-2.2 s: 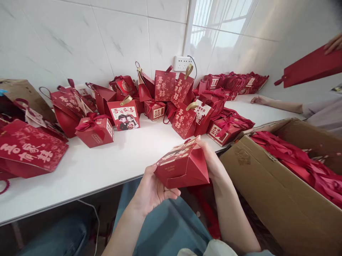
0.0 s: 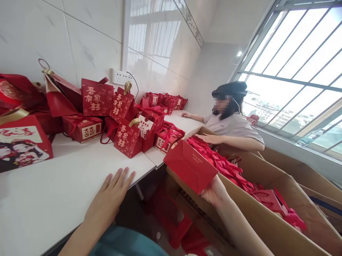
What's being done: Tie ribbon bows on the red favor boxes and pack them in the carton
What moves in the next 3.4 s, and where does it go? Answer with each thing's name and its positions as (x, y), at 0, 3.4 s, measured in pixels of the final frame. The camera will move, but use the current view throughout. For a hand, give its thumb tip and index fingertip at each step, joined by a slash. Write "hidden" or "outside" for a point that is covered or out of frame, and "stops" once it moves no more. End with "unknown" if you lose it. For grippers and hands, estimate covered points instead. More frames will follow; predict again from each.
red triangular favor box with cartoon couple and cream top: (191, 166) (254, 158)
right hand: (199, 164)/(194, 164) (262, 158)/(255, 155)

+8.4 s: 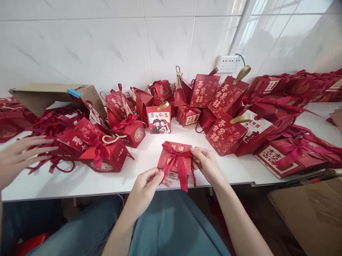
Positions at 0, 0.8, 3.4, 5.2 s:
left hand: (163, 176)/(166, 189) (157, 146)/(150, 158) (160, 156)/(159, 166) (160, 155)/(160, 165)

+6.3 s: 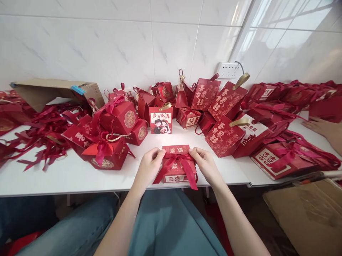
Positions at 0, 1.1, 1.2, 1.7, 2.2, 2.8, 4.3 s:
red rectangular favor box with ribbon bow and Chinese characters: (177, 164) (185, 161) (189, 161) (201, 174) (209, 180) (302, 183) hidden
left hand: (165, 149)/(158, 160) (178, 166)/(177, 171) (190, 180)/(192, 186) (214, 201)/(215, 208) (221, 208)/(224, 215) (220, 161)/(219, 163) (207, 171)/(228, 170)
right hand: (188, 147)/(195, 160) (184, 179)/(200, 143) (186, 182)/(210, 147) (198, 196)/(239, 161) (204, 198)/(246, 167) (285, 203)/outside unknown

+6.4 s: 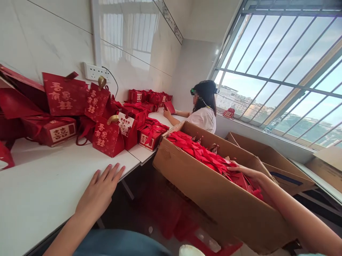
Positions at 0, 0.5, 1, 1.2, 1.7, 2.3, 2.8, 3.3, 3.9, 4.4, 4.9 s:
red hexagonal favor box with bow and gold emblem: hidden hidden hidden hidden hidden outside (62, 196) hidden hidden hidden hidden
left hand: (99, 187)/(123, 169) (107, 193)/(124, 170) unknown

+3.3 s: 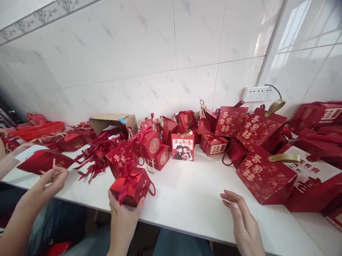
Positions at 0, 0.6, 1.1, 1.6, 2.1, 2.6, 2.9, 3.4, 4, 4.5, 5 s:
red hexagonal favor box with bow and gold emblem: (131, 186) (120, 181) (118, 179) stops
red hexagonal favor box with bow and gold emblem: (148, 144) (148, 144) (148, 144) (145, 141) (197, 196) (203, 200) (203, 197) (204, 196) (204, 196) (223, 197) (210, 200)
left hand: (142, 194)/(109, 186) (132, 187)/(97, 184) (150, 161)/(131, 148) (149, 145)/(127, 133) (194, 210)/(176, 173) (201, 225)/(185, 177) (198, 219)/(180, 175) (187, 183)/(184, 175) (185, 195)/(189, 195) (205, 199)/(200, 216) (144, 166)/(136, 178)
right hand: (231, 200)/(224, 194) (219, 200)/(214, 204) (216, 202)/(212, 205) (215, 202)/(210, 206) (228, 199)/(219, 197) (228, 203)/(217, 196) (232, 199)/(218, 192) (236, 187)/(226, 183) (276, 212)/(272, 199) (241, 206)/(248, 221) (308, 200)/(322, 216)

